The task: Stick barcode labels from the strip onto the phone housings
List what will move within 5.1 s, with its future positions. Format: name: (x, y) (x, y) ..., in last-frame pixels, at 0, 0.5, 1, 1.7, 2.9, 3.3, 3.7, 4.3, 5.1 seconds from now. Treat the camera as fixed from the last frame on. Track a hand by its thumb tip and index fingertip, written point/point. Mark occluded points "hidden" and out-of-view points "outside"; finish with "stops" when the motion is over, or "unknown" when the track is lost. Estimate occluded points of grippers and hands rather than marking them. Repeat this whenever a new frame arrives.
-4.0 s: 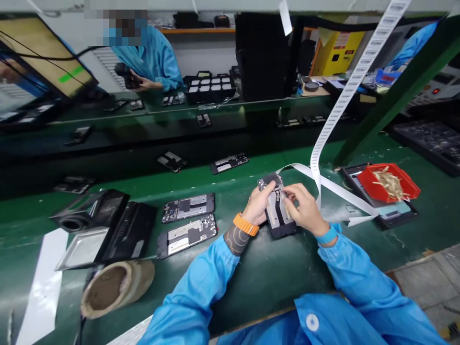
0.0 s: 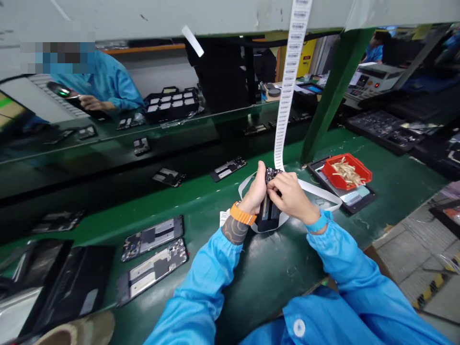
black phone housing: (270, 200) (278, 199) (274, 196) (269, 194) (226, 212) (221, 215) (233, 198) (247, 199) (187, 228)
small barcode label: hidden hidden hidden hidden (240, 232) (230, 246) hidden hidden hidden
right hand: (270, 187)/(270, 193) (275, 189)/(275, 191) (279, 199)/(281, 205) (306, 170)/(305, 169) (235, 229)/(247, 229) (226, 244)/(236, 244) (248, 212)/(251, 204) (257, 203)/(257, 195) (237, 212)/(239, 213)

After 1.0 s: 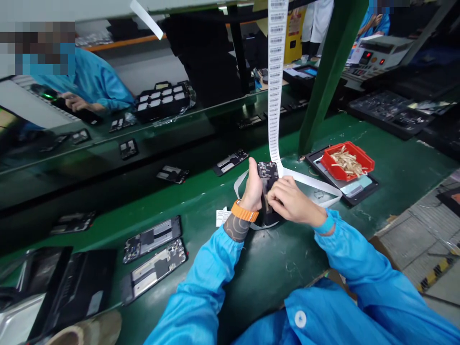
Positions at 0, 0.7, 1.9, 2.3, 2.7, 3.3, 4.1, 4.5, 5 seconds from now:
black phone housing: (268, 194) (263, 192) (220, 212) (213, 216) (227, 197) (240, 198) (179, 232) (200, 265) (211, 269)
small white sticker sheet: (223, 217) (223, 217) (223, 217) (223, 217) (223, 217) (223, 217) (223, 217) (228, 218) (235, 239)
small barcode label: hidden hidden (232, 234) (223, 249) hidden hidden hidden hidden hidden
right hand: (273, 196)/(276, 203) (301, 164)/(300, 163) (225, 233)/(239, 230) (217, 247)/(229, 246) (240, 212)/(245, 202) (250, 202)/(251, 193) (231, 211)/(234, 212) (228, 214)/(229, 206) (235, 223)/(234, 222)

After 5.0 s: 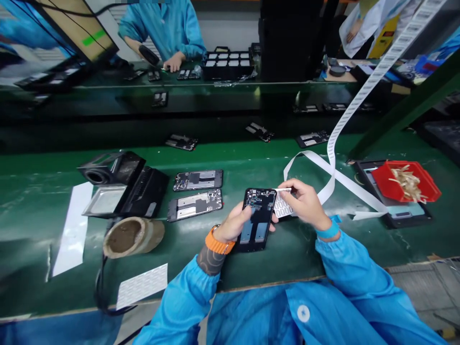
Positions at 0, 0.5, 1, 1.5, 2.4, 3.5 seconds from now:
black phone housing: (255, 219) (256, 220) (256, 221) (254, 220) (271, 205) (280, 206)
left hand: (250, 209)/(270, 202) (251, 211)/(272, 202) (253, 214)/(270, 211) (248, 192)/(267, 202) (254, 163)/(297, 170) (284, 172)/(290, 188)
right hand: (281, 192)/(278, 192) (283, 194)/(286, 196) (286, 193)/(287, 191) (285, 191)/(283, 196) (300, 178)/(297, 184) (279, 198)/(287, 205)

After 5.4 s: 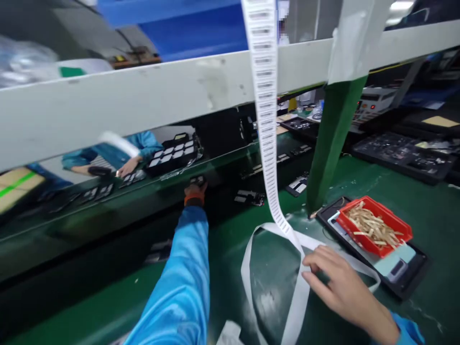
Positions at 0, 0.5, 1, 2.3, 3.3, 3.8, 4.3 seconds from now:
black phone housing: (199, 181) (189, 181) stops
black phone housing: (298, 184) hidden hidden (268, 270) (270, 279) (269, 278) (259, 278)
long white barcode label strip: (283, 225) (293, 228) (286, 226) stops
right hand: (306, 267)/(305, 270) (306, 265)/(305, 267) (310, 263)/(307, 266) (254, 308)/(251, 283) (257, 312)/(255, 319) (254, 319)/(251, 323) outside

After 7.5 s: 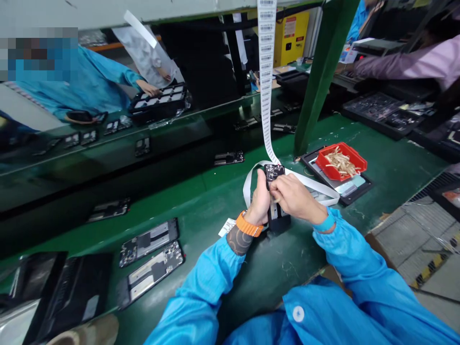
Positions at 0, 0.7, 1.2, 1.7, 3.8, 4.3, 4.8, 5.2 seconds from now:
black phone housing: (277, 197) (265, 170) (259, 203) (218, 205) hidden hidden hidden hidden
black phone housing: (283, 127) (283, 127) (283, 127) (283, 127) (283, 127) (283, 127) (236, 161) (261, 194)
long white barcode label strip: (272, 153) (272, 153) (275, 163) (275, 186) (283, 156) (277, 149) stops
small barcode label: hidden hidden (281, 178) (236, 224) hidden hidden hidden hidden
right hand: (273, 194)/(274, 201) (325, 152)/(322, 150) (287, 183)/(280, 181) (236, 220)/(246, 220) (297, 182)/(294, 178) unknown

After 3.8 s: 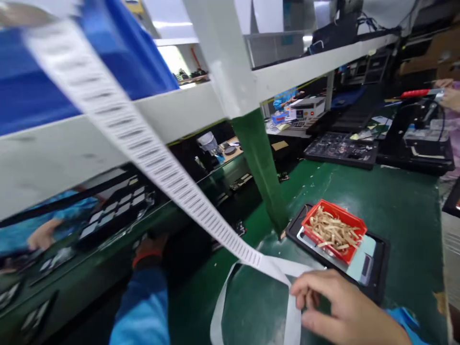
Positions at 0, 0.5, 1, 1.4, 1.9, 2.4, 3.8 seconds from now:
black phone housing: (282, 177) (282, 177) (216, 255) outside outside outside outside
long white barcode label strip: (262, 263) (253, 248) stops

